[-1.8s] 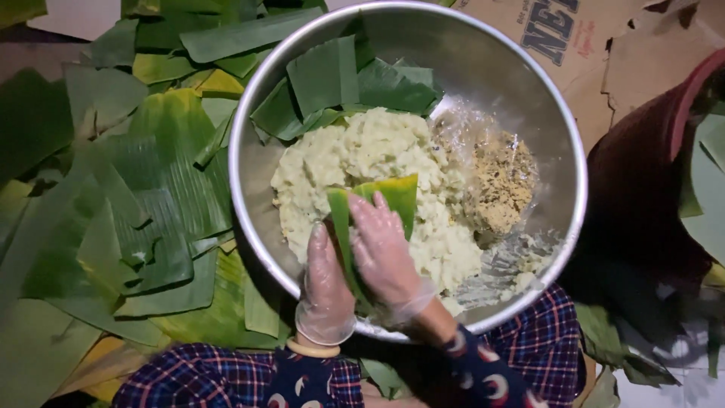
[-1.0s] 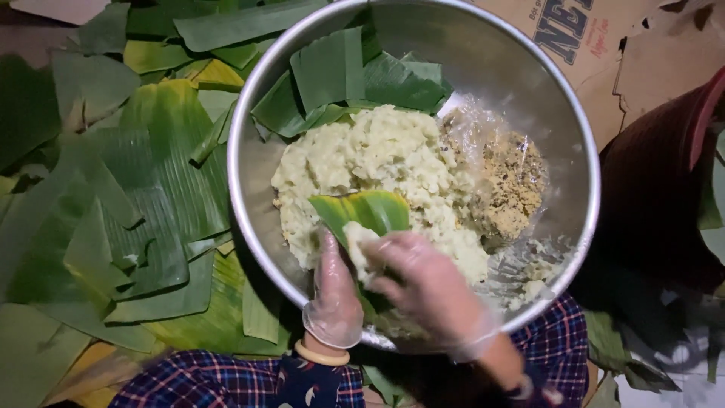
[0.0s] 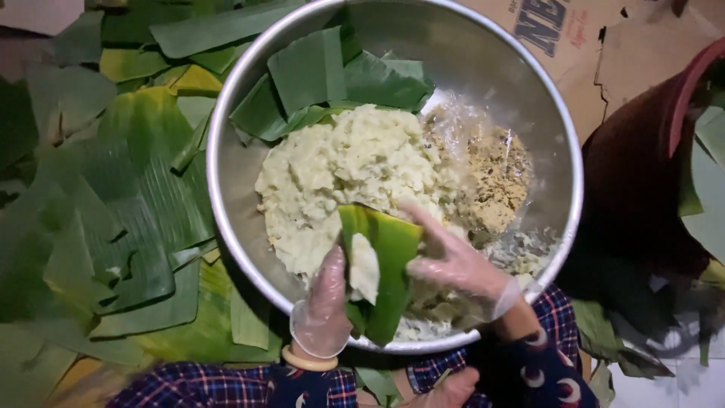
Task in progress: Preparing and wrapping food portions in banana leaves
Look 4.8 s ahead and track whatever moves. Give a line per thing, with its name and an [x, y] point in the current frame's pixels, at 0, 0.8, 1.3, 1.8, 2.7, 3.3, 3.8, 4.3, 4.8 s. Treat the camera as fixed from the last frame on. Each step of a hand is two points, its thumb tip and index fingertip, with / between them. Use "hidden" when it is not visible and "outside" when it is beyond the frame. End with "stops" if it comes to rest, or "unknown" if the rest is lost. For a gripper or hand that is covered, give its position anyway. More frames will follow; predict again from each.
yellow-edged banana leaf wrapper: [383, 266] [379, 252] [363, 240] [352, 249] [332, 245] [372, 270] [397, 275] [494, 346] [527, 398]
oblong pale dough portion: [364, 267] [367, 254] [348, 248] [351, 263] hidden hidden hidden hidden hidden
black-handled scissors: hidden hidden hidden hidden hidden [617, 365] [568, 396] outside outside
left hand: [348, 253]/[321, 212] [330, 235]/[348, 214] [350, 266]/[325, 231] [333, 224]/[344, 241] [354, 246]/[350, 231] [344, 237]/[360, 249] [394, 257]/[405, 252] [519, 348]/[514, 317] [561, 384]/[550, 378]
right hand: [402, 279]/[395, 214] [432, 218]/[400, 170] [357, 290]/[349, 250] [358, 285]/[366, 257] [356, 266]/[356, 262] [385, 289]/[391, 251] [560, 353]/[568, 331] [555, 392]/[543, 403] outside

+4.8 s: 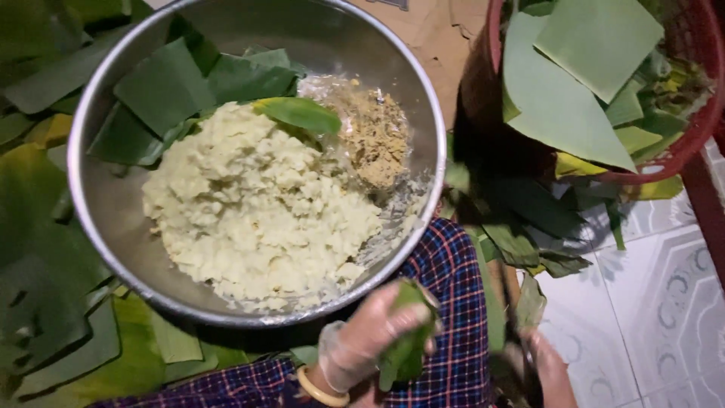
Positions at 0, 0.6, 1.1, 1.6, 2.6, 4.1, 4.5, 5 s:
yellow-edged banana leaf wrapper: [408, 334] [222, 263] [75, 382] hidden hidden hidden hidden hidden
black-handled scissors: [521, 357] [441, 312] hidden hidden hidden hidden hidden hidden
left hand: [428, 311]/[429, 309] [206, 260]/[235, 234] outside/[29, 379] outside [159, 125]/[154, 116] [192, 228]/[186, 214] [199, 230]/[198, 214] [127, 241]/[113, 230]
right hand: [509, 350]/[507, 341] [222, 275]/[226, 249] [184, 272]/[193, 258] [212, 277]/[250, 254] [292, 298]/[274, 295] [285, 308]/[264, 298] [254, 238]/[258, 241] [250, 281]/[249, 274]

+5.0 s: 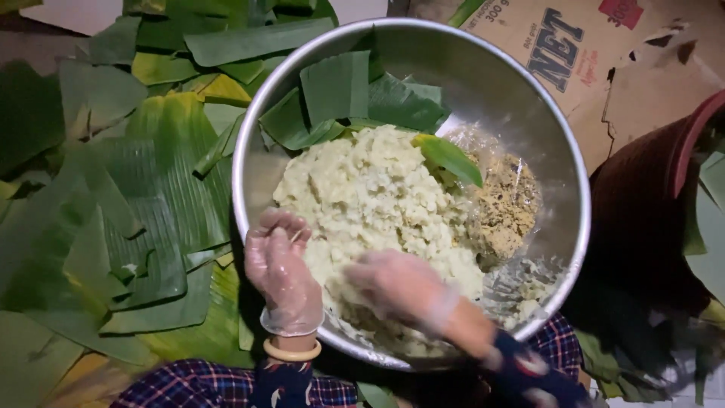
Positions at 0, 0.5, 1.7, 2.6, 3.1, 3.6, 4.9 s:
left hand: [283, 228]/[278, 214] [291, 233]/[291, 214] [303, 230]/[300, 210] [308, 231]/[306, 213] [307, 229]/[305, 211] [306, 230]/[303, 210] [311, 229]/[309, 211]
right hand: [361, 301]/[358, 292] [440, 313]/[417, 302] [398, 319]/[411, 323] [410, 301]/[373, 303] [429, 283]/[408, 266] [389, 247]/[383, 250] [404, 276]/[386, 269]

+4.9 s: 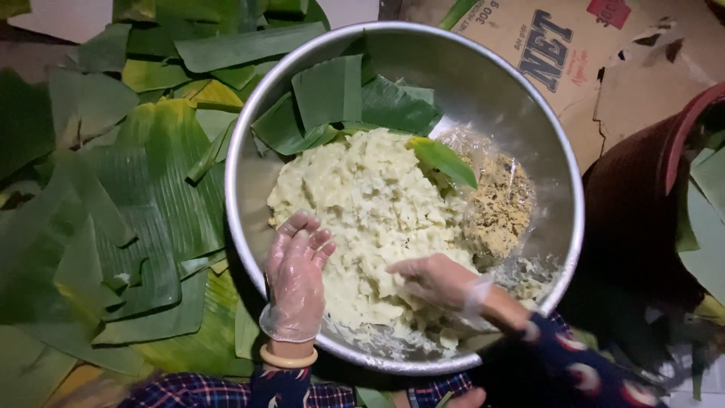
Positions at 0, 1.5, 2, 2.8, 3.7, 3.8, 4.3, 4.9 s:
filled pale dough ball: hidden hidden hidden [364, 269] [380, 274] [375, 280] [380, 272] [364, 259]
left hand: [306, 234]/[304, 216] [314, 233]/[314, 216] [336, 240]/[335, 223] [355, 261]/[376, 242] [382, 260]/[386, 245] [372, 253]/[382, 251] [394, 273]/[396, 242] [345, 253]/[368, 234]
right hand: [401, 279]/[382, 272] [363, 309]/[354, 306] [399, 363]/[387, 345] [368, 276]/[357, 271] [410, 287]/[399, 261] [394, 295]/[387, 274] [403, 280]/[397, 264] [383, 351]/[381, 350]

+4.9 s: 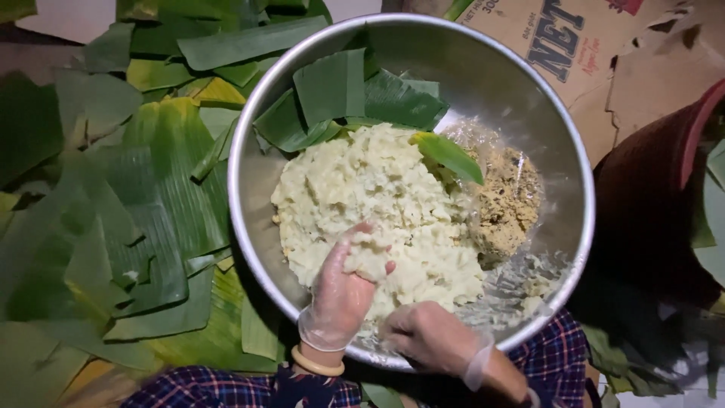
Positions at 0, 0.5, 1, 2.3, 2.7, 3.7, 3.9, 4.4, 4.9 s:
filled pale dough ball: [367, 255] [372, 265] [372, 262] [391, 256] [372, 252] [384, 255] [384, 255] [377, 263] [374, 257]
left hand: [348, 249]/[371, 230] [360, 247]/[369, 222] [378, 252]/[371, 219] [367, 248]/[387, 223] [373, 261]/[375, 225] [377, 261]/[376, 227] [390, 262]/[368, 243] [366, 261]/[367, 225] [363, 253]/[379, 235]
right hand: [388, 346]/[386, 346] [420, 310]/[407, 301] [439, 270]/[435, 212] [410, 263]/[401, 250] [374, 282]/[361, 250] [379, 272]/[380, 229] [384, 277]/[382, 238] [388, 291]/[387, 264] [371, 278]/[364, 265]

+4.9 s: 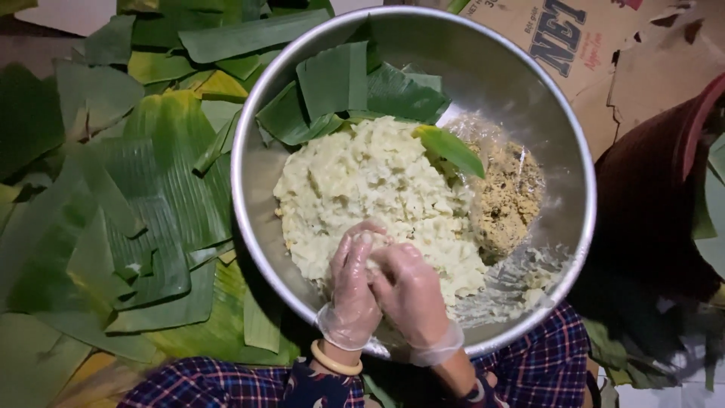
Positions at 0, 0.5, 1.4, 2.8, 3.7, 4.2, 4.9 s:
filled pale dough ball: [375, 252] [350, 255] [369, 263] [373, 262] [366, 267] [357, 256] [362, 256]
left hand: [365, 248]/[380, 230] [355, 252]/[348, 225] [379, 253]/[367, 217] [352, 241]/[371, 214] [353, 236]/[359, 219] [357, 242]/[349, 222] [353, 236]/[351, 221]
right hand: [372, 274]/[366, 260] [403, 240]/[399, 226] [372, 261]/[373, 211] [364, 264]/[359, 244] [368, 259]/[364, 248] [373, 269]/[363, 257] [377, 261]/[368, 238]

